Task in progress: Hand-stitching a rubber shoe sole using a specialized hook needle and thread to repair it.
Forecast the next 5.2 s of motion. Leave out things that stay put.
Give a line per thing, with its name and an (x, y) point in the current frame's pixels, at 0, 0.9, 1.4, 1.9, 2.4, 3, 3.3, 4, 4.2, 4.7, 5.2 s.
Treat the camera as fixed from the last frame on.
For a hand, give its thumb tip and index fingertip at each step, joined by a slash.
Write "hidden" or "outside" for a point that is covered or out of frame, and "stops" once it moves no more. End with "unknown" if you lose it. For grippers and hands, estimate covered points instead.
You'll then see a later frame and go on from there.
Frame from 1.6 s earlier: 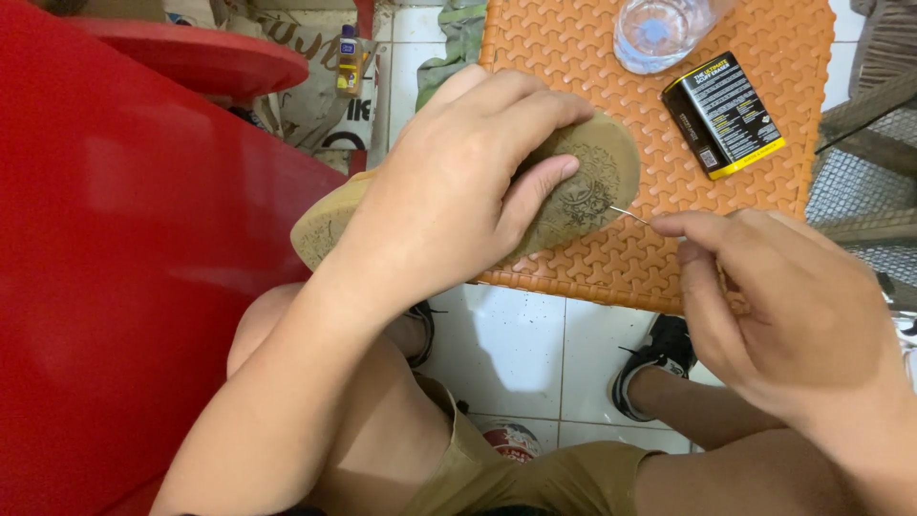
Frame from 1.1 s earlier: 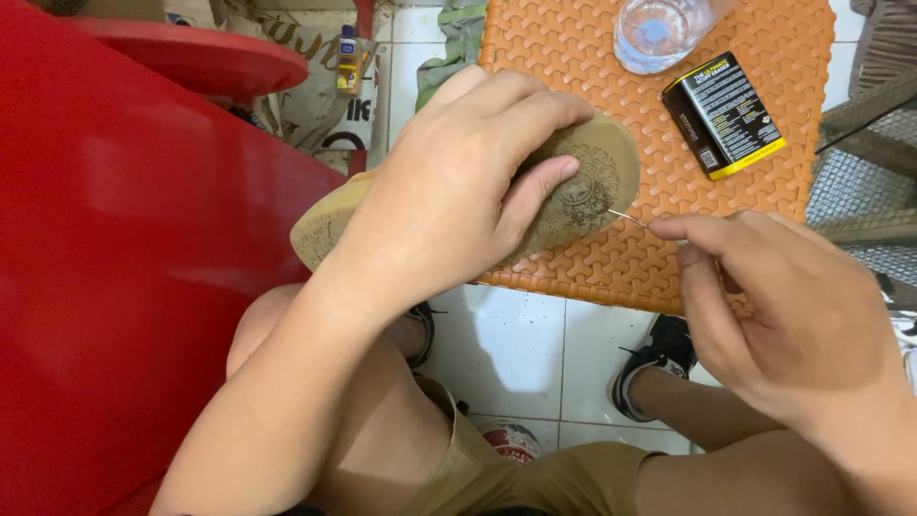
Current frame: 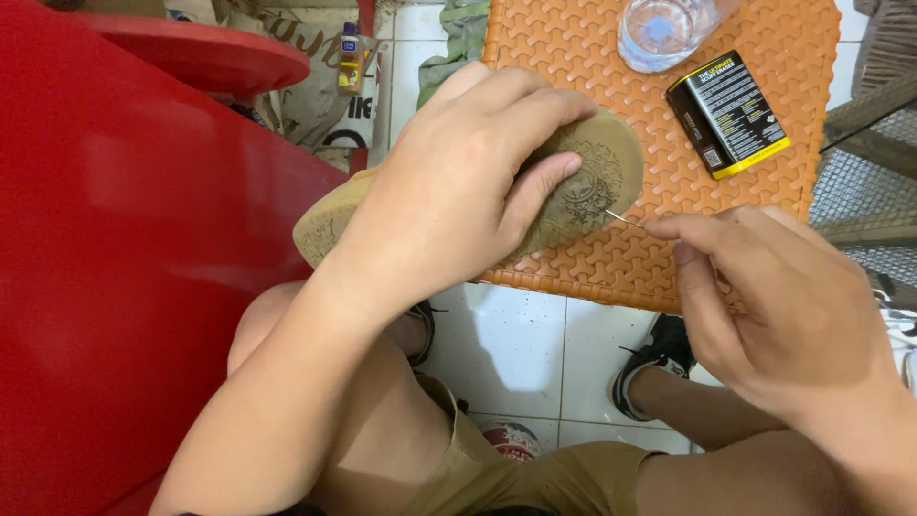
thin metal hook tool: (681, 241) (688, 242) (693, 275) (714, 249) (676, 309) (666, 303) (710, 251) (678, 302) (703, 268) (688, 275) (697, 256)
left hand: (571, 155)/(587, 119) (572, 156)/(588, 121) (574, 158)/(588, 118) (571, 158)/(585, 118) (574, 156)/(588, 116) (572, 157)/(586, 118) (571, 157)/(586, 122) (575, 158)/(589, 119) (565, 159)/(606, 138) (640, 249)/(649, 217) (619, 208)/(627, 211)
right hand: (693, 251)/(657, 226) (708, 244)/(664, 229) (702, 294)/(667, 263) (725, 256)/(701, 235) (672, 319)/(636, 320) (660, 305)/(629, 295) (720, 261)/(693, 235) (674, 301)/(642, 301) (712, 269)/(684, 254) (698, 280)/(670, 258) (711, 259)/(684, 236)

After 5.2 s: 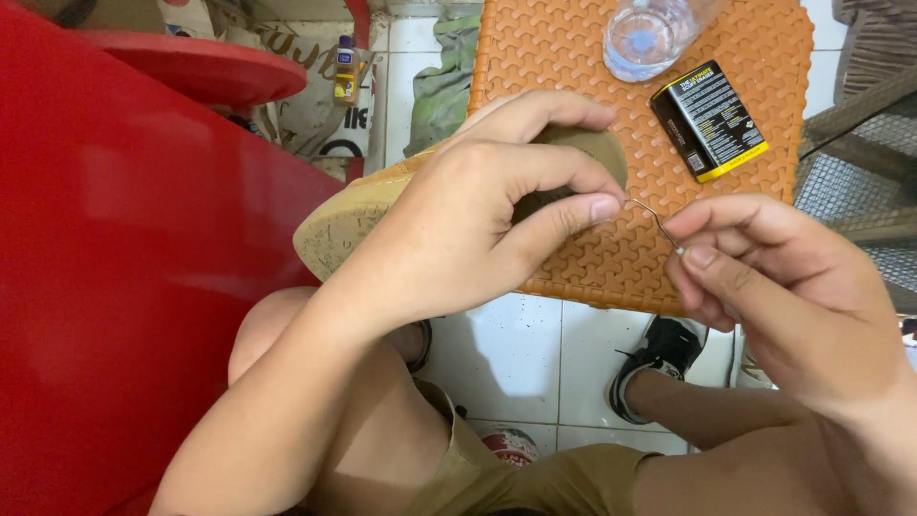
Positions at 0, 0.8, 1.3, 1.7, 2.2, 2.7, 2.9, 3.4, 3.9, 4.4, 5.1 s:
tan rubber-soled shoe: (470, 206) (477, 214) (477, 214) (477, 214) (485, 202) (515, 180) (522, 180) (530, 186) stops
thin metal hook tool: (682, 254) (672, 240) (670, 240) (669, 238) (690, 231) (661, 258) (627, 275) (618, 274) (615, 275) (614, 277) (621, 282)
left hand: (604, 207)/(612, 210) (503, 77)/outside (467, 43)/(389, 134) (475, 104)/(463, 123) (514, 201)/(494, 135) (549, 141)/(471, 97) (551, 137)/(480, 106) (539, 149)/(488, 77) (537, 154)/(484, 84) stops
right hand: (695, 256)/(669, 234) (668, 245)/(647, 226) (665, 245)/(646, 228) (664, 243)/(643, 224) (694, 238)/(676, 212) (664, 268)/(643, 246) (633, 291)/(604, 265) (625, 289)/(596, 262) (621, 289)/(591, 272) (623, 291)/(593, 267) (627, 295)/(602, 271)

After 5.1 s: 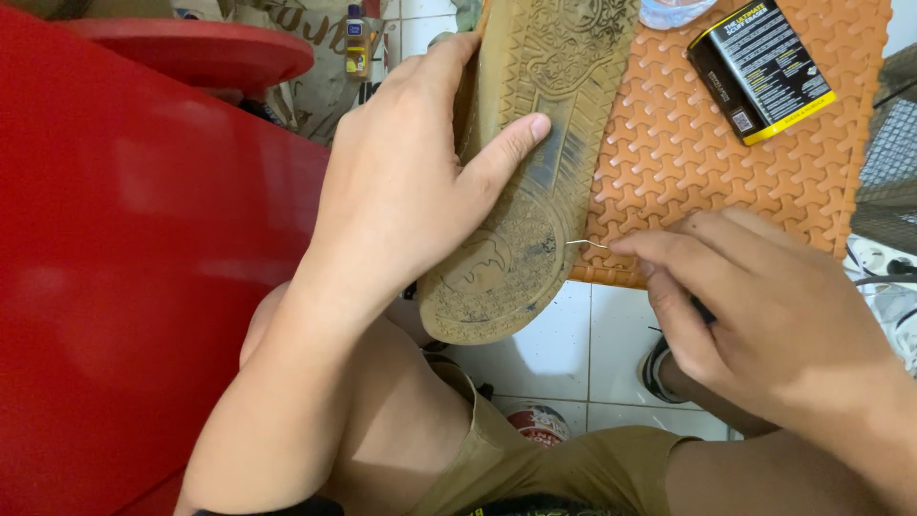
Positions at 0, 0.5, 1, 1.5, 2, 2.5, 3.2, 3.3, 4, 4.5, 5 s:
thin metal hook tool: (646, 261) (646, 271) (649, 270) (648, 279) (652, 275) (653, 280) (633, 257) stops
right hand: (653, 275)/(624, 248) (653, 277)/(626, 255) (658, 276)/(631, 255) (654, 288)/(629, 265) (657, 282)/(635, 257) (650, 285)/(634, 267) (646, 270)/(609, 244) (644, 270)/(605, 246) (644, 272)/(606, 246) (640, 277)/(606, 255) (643, 272)/(607, 244)

